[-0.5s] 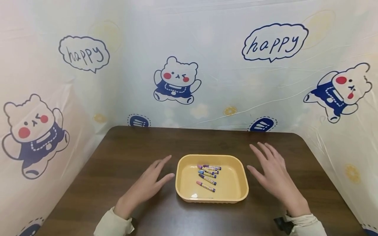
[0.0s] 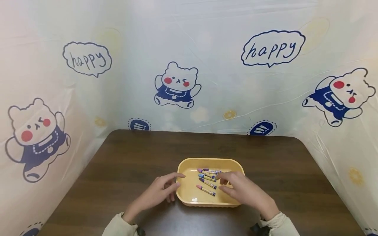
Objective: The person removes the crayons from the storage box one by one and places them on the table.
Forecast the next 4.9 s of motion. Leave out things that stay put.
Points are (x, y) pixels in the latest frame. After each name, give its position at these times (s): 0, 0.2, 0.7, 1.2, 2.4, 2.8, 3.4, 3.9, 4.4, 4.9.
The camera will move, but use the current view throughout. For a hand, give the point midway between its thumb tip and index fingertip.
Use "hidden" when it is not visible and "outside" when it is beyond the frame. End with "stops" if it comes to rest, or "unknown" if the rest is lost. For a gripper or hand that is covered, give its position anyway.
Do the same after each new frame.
blue crayon: hidden hidden hidden (202, 195) (207, 180) (238, 165) (262, 180) (262, 184) (257, 183) (257, 182)
left hand: (177, 182) (177, 185) (176, 185) (176, 184) (176, 188) (175, 189) (173, 189) stops
right hand: (212, 184) (204, 191) (195, 199) (200, 194) (208, 187) (233, 169) (257, 180) (257, 184) (253, 182) (252, 184)

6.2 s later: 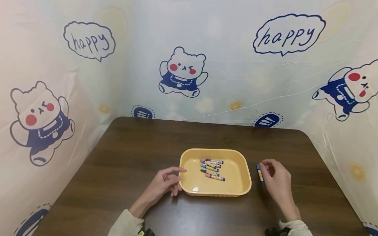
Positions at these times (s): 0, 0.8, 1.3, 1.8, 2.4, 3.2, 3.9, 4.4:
pink crayon: (215, 177) (213, 179) (215, 182) (215, 178) (224, 167) (270, 166) (263, 172) (262, 169)
right hand: (255, 165) (211, 181) (212, 183) (210, 179) (217, 168) (264, 168) (257, 175) (255, 172)

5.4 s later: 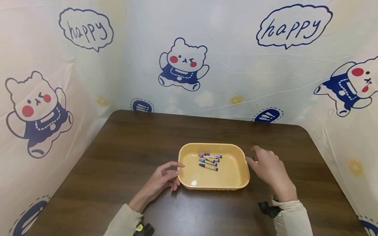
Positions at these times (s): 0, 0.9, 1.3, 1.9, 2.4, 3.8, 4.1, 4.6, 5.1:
dark navy crayon: (209, 167) (209, 167) (207, 167) (208, 167) (220, 158) (268, 161) (266, 165) stops
right hand: (244, 157) (205, 167) (203, 169) (204, 169) (215, 160) (263, 162) (262, 165) stops

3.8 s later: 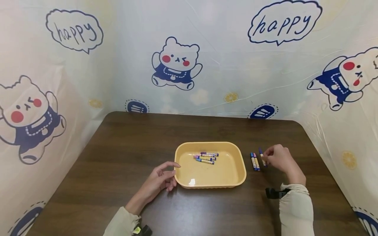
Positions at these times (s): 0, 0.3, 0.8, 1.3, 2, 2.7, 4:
right hand: (258, 159) (258, 162) (255, 163) (256, 161) (230, 150) (198, 156) (195, 160)

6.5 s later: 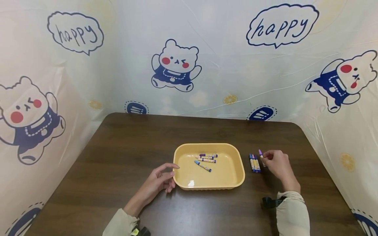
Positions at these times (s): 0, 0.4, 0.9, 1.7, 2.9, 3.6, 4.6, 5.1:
right hand: (257, 159) (255, 162) (256, 163) (256, 157) (204, 160) (196, 169) (193, 169) (196, 164)

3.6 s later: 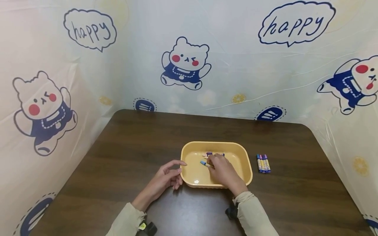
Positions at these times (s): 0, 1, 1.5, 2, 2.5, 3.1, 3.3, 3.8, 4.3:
light blue crayon: (208, 165) (207, 166) (209, 161) (233, 145) (264, 144) (273, 161) (272, 163) stops
right hand: (203, 167) (201, 167) (203, 162) (228, 146) (259, 145) (269, 162) stops

